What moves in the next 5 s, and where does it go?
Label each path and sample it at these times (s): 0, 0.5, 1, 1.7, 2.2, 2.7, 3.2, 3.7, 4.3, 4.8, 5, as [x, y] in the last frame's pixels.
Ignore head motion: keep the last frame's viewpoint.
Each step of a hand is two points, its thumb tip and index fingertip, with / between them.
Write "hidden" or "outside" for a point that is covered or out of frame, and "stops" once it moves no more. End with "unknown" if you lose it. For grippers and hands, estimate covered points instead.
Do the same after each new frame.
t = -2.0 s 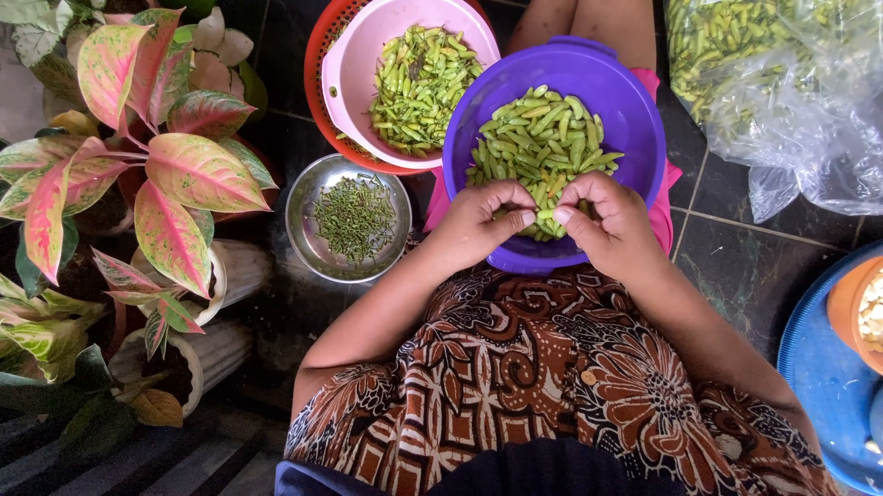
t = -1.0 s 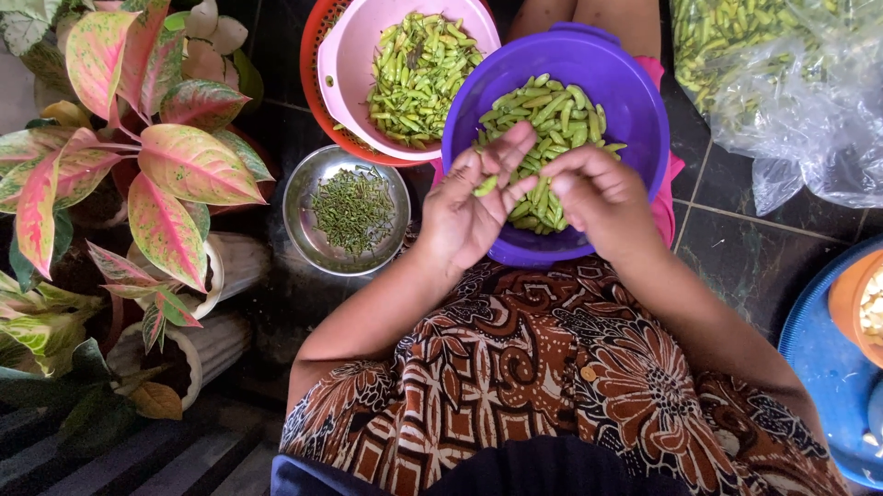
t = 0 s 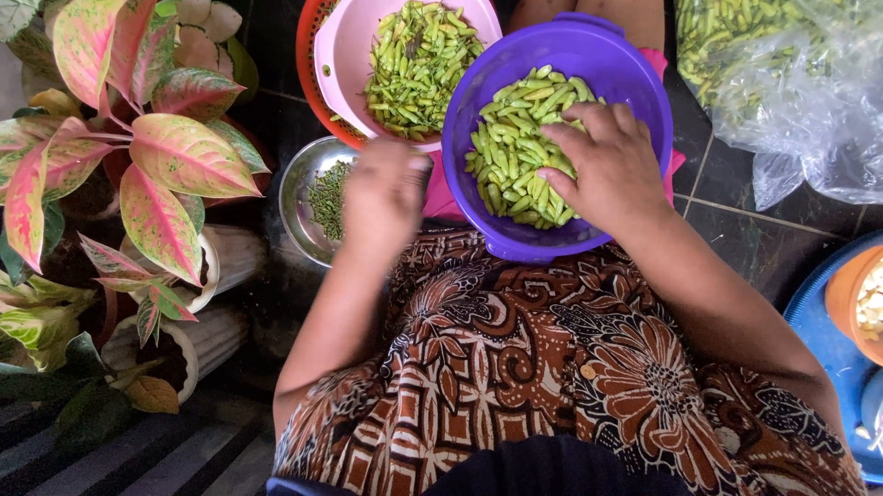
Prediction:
left hand: [426, 157]/[419, 155] [364, 191]/[361, 173] [506, 214]/[500, 206] [491, 168]/[484, 167] [492, 142]/[490, 141] [483, 156]/[478, 151] [472, 170]/[468, 157] [469, 192]/[459, 195] [360, 186]/[364, 176] [379, 95]/[378, 67] [397, 35]/[387, 8]
right hand: [551, 168]/[550, 129] [505, 197]/[507, 189] [507, 204]/[511, 197] [573, 206]/[573, 202] [574, 200]/[574, 195] [570, 203]/[570, 199] [569, 208]/[570, 203] [565, 211]/[568, 205] [561, 229]/[576, 201] [598, 217]/[610, 191] [710, 176]/[679, 171]

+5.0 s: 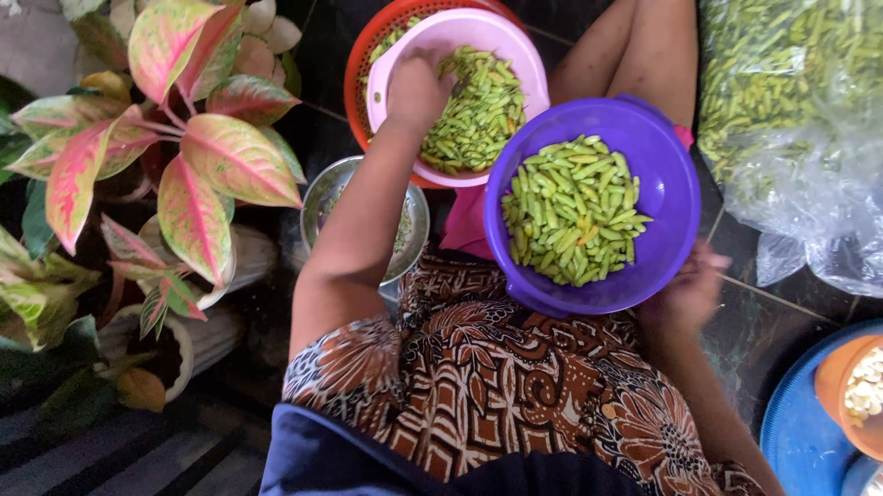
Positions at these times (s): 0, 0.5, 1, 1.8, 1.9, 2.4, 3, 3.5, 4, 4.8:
small bunch of green chilies: hidden hidden hidden [467, 136] [497, 163] [545, 209] [561, 197] [565, 201] [566, 203] [566, 223]
left hand: [447, 78]/[441, 53] [472, 67]/[473, 52] [452, 87]/[457, 83] [440, 136]/[445, 123] [471, 162]/[476, 149] [526, 213]/[526, 193] [542, 208]/[543, 200] [546, 216]/[544, 202] [536, 206]/[537, 196] [544, 225]/[546, 213]
right hand: [722, 260]/[693, 250] [706, 245]/[657, 230] [690, 244]/[656, 240] [755, 230]/[753, 223] [685, 224]/[699, 210] [560, 216]/[550, 195] [565, 198]/[562, 196] [565, 200]/[562, 197] [568, 203]/[564, 196] [574, 221]/[566, 216]

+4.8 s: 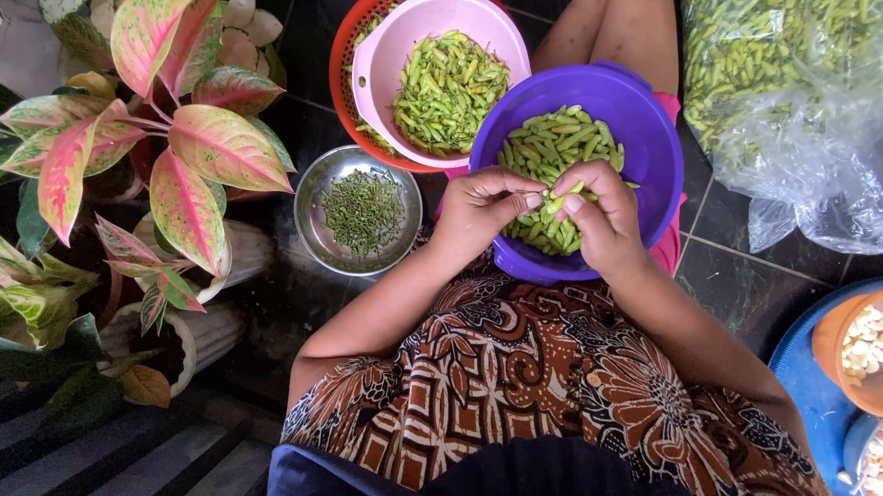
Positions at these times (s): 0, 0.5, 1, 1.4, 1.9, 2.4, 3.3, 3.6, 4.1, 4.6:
small bunch of green chilies: hidden hidden hidden hidden hidden hidden [425, 61] [533, 152] [588, 181] [609, 177]
left hand: [538, 200]/[539, 188] [533, 196]/[538, 189] [532, 189]/[534, 182] [392, 153]/[397, 146] [391, 120]/[390, 91] [416, 80]/[437, 50] [417, 38]/[422, 37] [531, 130]/[532, 134] [566, 195]/[563, 189] [550, 176]/[547, 177]
right hand: [568, 195]/[560, 190] [585, 173]/[570, 160] [555, 197]/[557, 187] [586, 212]/[577, 195] [582, 222]/[583, 204] [580, 226]/[583, 208] [581, 224]/[580, 210] [558, 183]/[562, 164] [590, 183]/[585, 172] [617, 171]/[610, 165]

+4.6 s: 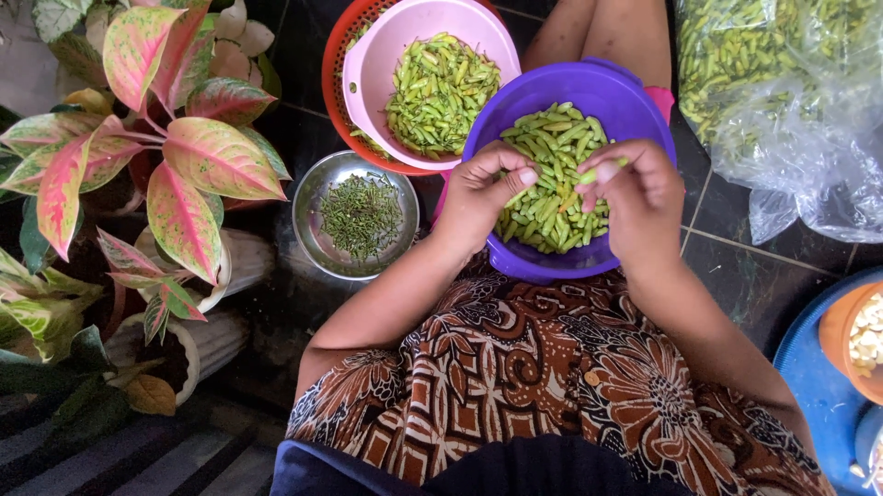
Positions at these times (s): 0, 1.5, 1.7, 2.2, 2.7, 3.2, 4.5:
small bunch of green chilies: hidden hidden hidden [434, 85] [399, 61] [549, 164] [537, 157]
left hand: [537, 174]/[534, 175] [420, 132]/[421, 104] [425, 121]/[450, 84] [419, 98]/[423, 94] [394, 64]/[403, 59] [552, 175]/[542, 180] [540, 169]/[542, 170]
right hand: [603, 165]/[596, 160] [573, 217]/[562, 198] [573, 221]/[570, 199] [571, 221]/[569, 200] [572, 214]/[569, 191] [562, 175]/[564, 164] [565, 176]/[565, 179]

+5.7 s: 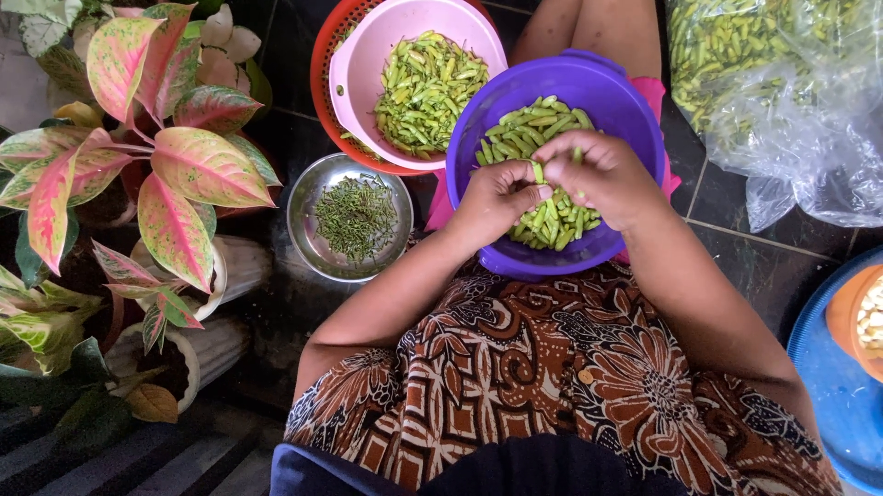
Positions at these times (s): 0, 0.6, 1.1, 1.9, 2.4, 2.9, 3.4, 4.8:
small bunch of green chilies: [544, 168] [572, 176] [571, 187] [565, 188] [539, 186] [529, 179] hidden hidden
left hand: [548, 189]/[540, 194] [535, 177]/[533, 171] [538, 188]/[539, 184] [520, 161]/[522, 166] [519, 162]/[518, 170] [517, 155]/[514, 165] [439, 162]/[445, 159] [479, 217]/[487, 215]
right hand: [552, 167]/[544, 155] [564, 184]/[565, 171] [565, 196]/[560, 192] [561, 179]/[553, 175] [531, 194]/[536, 187] [526, 198]/[532, 197] [554, 181]/[537, 134] [543, 205]/[548, 194]

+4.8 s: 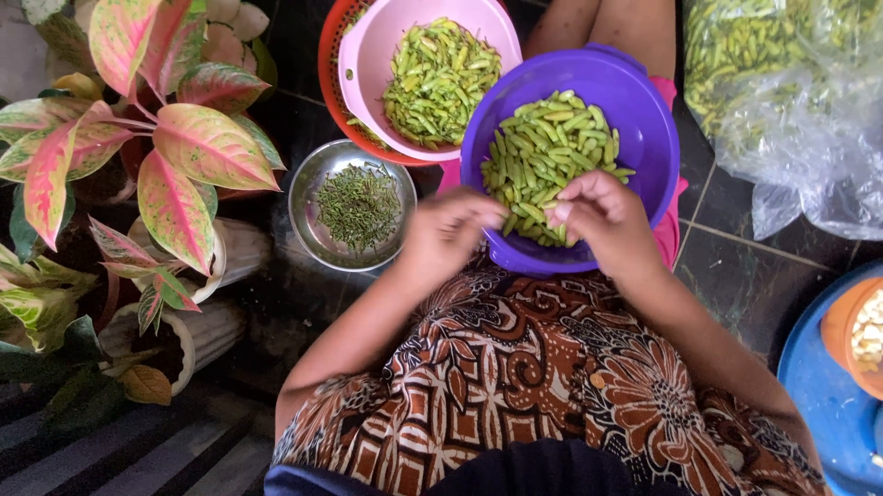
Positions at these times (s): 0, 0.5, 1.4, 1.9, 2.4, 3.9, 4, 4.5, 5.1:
purple plastic colander: [570, 160] [588, 174] [582, 169] [576, 169] stops
small green chili peppers: hidden hidden [412, 71] [538, 146] [566, 182] [569, 222] hidden hidden hidden
left hand: [494, 216]/[503, 214] [395, 137]/[398, 115] [411, 83]/[411, 74] [532, 160]/[533, 145] [561, 197]/[557, 179] [556, 236]/[551, 233] [502, 218]/[503, 214] [410, 148]/[412, 125] [409, 91]/[435, 73]
right hand: [558, 207]/[564, 195] [668, 224]/[702, 178] [663, 218]/[693, 170] [570, 218]/[599, 159] [576, 193]/[583, 188] [569, 203]/[564, 203] [576, 211]/[576, 199] [615, 213]/[621, 195] [634, 206]/[642, 187]

